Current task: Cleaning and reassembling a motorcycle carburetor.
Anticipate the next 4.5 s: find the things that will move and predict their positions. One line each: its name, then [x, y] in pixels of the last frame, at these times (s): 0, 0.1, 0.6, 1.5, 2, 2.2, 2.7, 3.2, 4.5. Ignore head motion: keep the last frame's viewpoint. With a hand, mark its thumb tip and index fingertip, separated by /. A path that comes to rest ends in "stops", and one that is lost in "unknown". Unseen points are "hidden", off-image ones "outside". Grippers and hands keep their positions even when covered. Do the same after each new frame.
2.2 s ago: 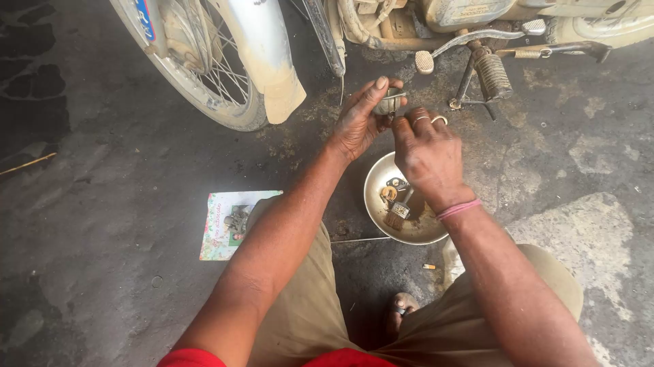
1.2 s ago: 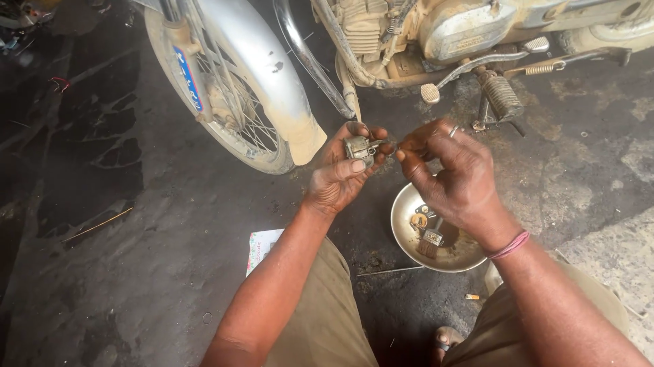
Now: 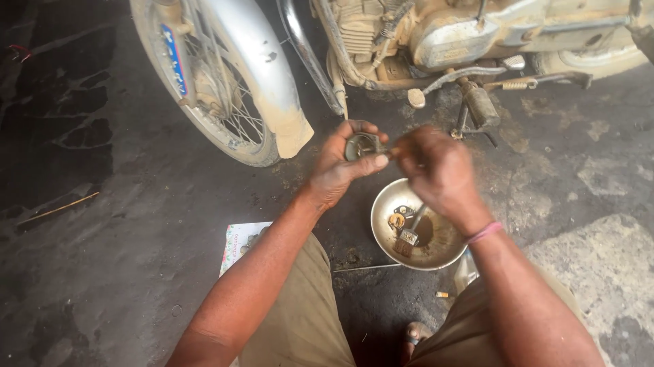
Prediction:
grey metal carburetor float bowl: [362, 147] [364, 153] [434, 148] [473, 148] [426, 157] [408, 160] [378, 164] [374, 167] [365, 161]
short thin metal wire: hidden hidden hidden hidden hidden [447, 101] [383, 168] hidden hidden
left hand: [379, 157]/[372, 130] [381, 163]/[374, 139] [439, 156]/[435, 130] [449, 126]/[447, 141] [436, 135]/[455, 132] [408, 127]/[423, 141] [370, 132]/[386, 161] [374, 135]/[371, 170] [368, 140]/[370, 144]
right hand: [409, 149]/[408, 148] [442, 122]/[443, 124] [466, 122]/[462, 125] [515, 107]/[510, 109] [477, 112]/[474, 117] [453, 110]/[452, 112] [391, 174]/[390, 167] [383, 180]/[377, 171] [382, 168]/[381, 163]

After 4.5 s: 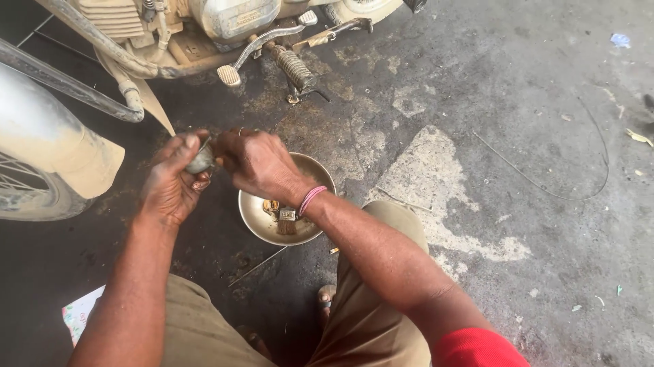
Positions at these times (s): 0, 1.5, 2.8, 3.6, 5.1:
left hand: [192, 134]/[199, 136] [195, 146]/[208, 139] [201, 146]/[214, 135] [164, 140]/[201, 146] [178, 143]/[216, 151]
right hand: [225, 160]/[222, 154] [230, 165]/[235, 166] [232, 162]/[237, 166] [221, 161]/[222, 154] [216, 169]/[215, 163]

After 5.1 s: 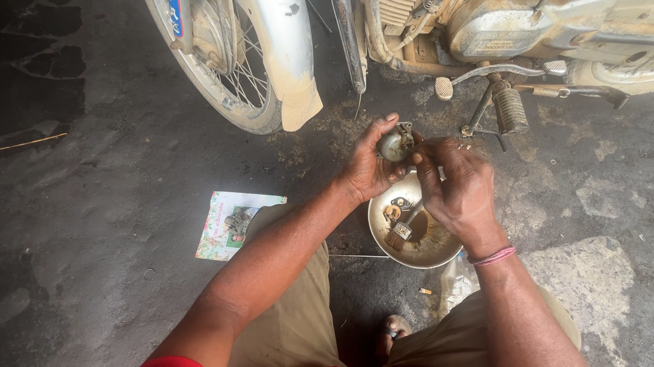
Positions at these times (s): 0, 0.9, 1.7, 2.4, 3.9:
grey metal carburetor float bowl: [395, 143] [392, 138] [396, 151] [393, 156] [400, 165]
short thin metal wire: hidden [411, 146] [415, 160] [407, 168] [443, 142]
left hand: [390, 116]/[415, 139] [386, 113]/[410, 134] [395, 132]/[412, 137] [402, 140]/[420, 143] [404, 147]/[418, 150]
right hand: [419, 156]/[421, 151] [420, 148]/[422, 145] [431, 164]/[430, 158] [421, 172]/[420, 170] [439, 152]/[451, 148]

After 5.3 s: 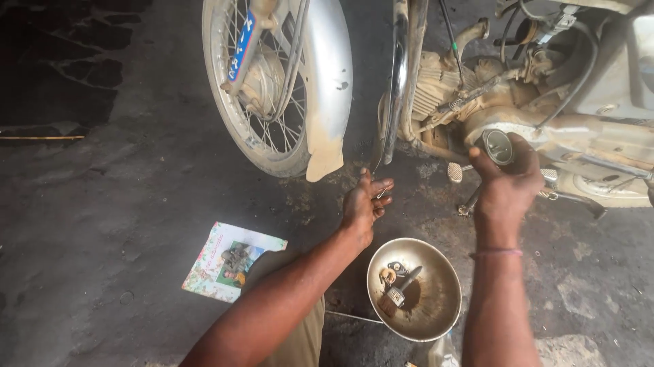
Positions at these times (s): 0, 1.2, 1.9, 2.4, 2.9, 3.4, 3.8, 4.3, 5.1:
grey metal carburetor float bowl: [497, 146] [447, 141] [434, 147] [414, 141] [412, 142] [463, 239] [475, 225] [489, 241] [469, 240]
short thin metal wire: [381, 194] [370, 186] [367, 186] [368, 186] [376, 189] [421, 217] [475, 249] [485, 254] [517, 255]
left hand: [366, 175]/[377, 174] [354, 167]/[362, 169] [352, 169]/[363, 171] [354, 168]/[374, 175] [364, 171]/[378, 176] [445, 219]/[470, 228] [452, 205]/[484, 221] [470, 226]/[500, 240] [452, 217]/[479, 233]
right hand: [469, 151]/[501, 131] [433, 147]/[471, 127] [404, 152]/[428, 131] [405, 148]/[424, 124] [407, 146]/[425, 128] [458, 257]/[453, 217] [486, 255]/[493, 249] [485, 249]/[500, 249] [521, 264]/[522, 251]

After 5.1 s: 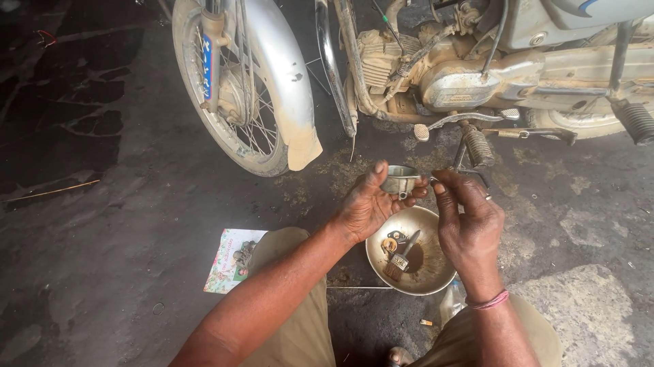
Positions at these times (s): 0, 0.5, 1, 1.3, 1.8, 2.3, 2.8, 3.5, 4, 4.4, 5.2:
grey metal carburetor float bowl: [400, 180] [392, 176] [394, 177] [397, 177] [398, 180] [397, 183] [394, 180] [399, 182] [396, 180] [402, 185] [386, 167]
short thin metal wire: [431, 178] [435, 185] [402, 195] [399, 194] [404, 197] [407, 201] [410, 205] [407, 204] [405, 204] [414, 198] [428, 188]
left hand: [377, 163]/[411, 174] [375, 157]/[400, 171] [374, 158]/[396, 171] [377, 160]/[397, 171] [381, 159]/[397, 171] [382, 163]/[402, 177] [377, 159]/[390, 172] [392, 169]/[403, 184] [379, 158]/[397, 172] [387, 169]/[407, 182] [369, 152]/[395, 163]
right hand: [435, 185]/[435, 174] [436, 190]/[436, 189] [412, 204]/[413, 200] [406, 208]/[407, 195] [412, 201]/[414, 201] [404, 210]/[408, 205] [420, 209]/[422, 208] [409, 207]/[412, 208] [413, 208]/[416, 209] [409, 212]/[412, 206] [437, 199]/[437, 192]

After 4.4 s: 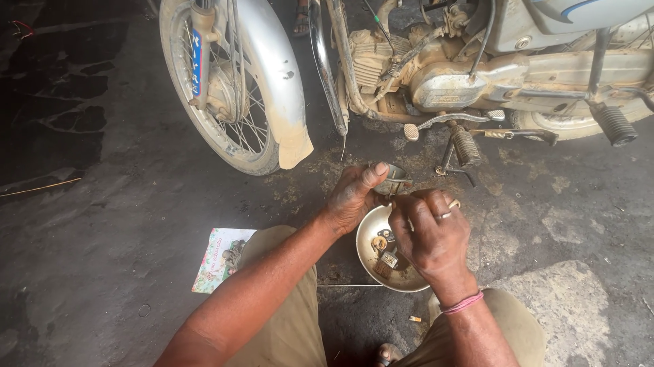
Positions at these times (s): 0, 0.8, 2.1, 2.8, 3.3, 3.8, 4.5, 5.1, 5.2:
grey metal carburetor float bowl: [392, 180] [377, 163] [398, 183] hidden hidden hidden [381, 156] [375, 148] [374, 148]
short thin metal wire: [403, 193] [417, 183] [440, 187] [505, 185] [495, 189] [499, 183] [406, 174] [385, 150] [383, 150]
left hand: [377, 165]/[397, 178] [359, 148]/[385, 159] [388, 204]/[402, 167] outside/[468, 285] unknown
right hand: [399, 207]/[402, 201] [426, 194]/[426, 187] [450, 197]/[452, 193] [514, 195]/[513, 200] [504, 197]/[504, 190] [509, 190]/[507, 192] [416, 181]/[418, 172] [389, 157]/[393, 154] [387, 156]/[391, 154]

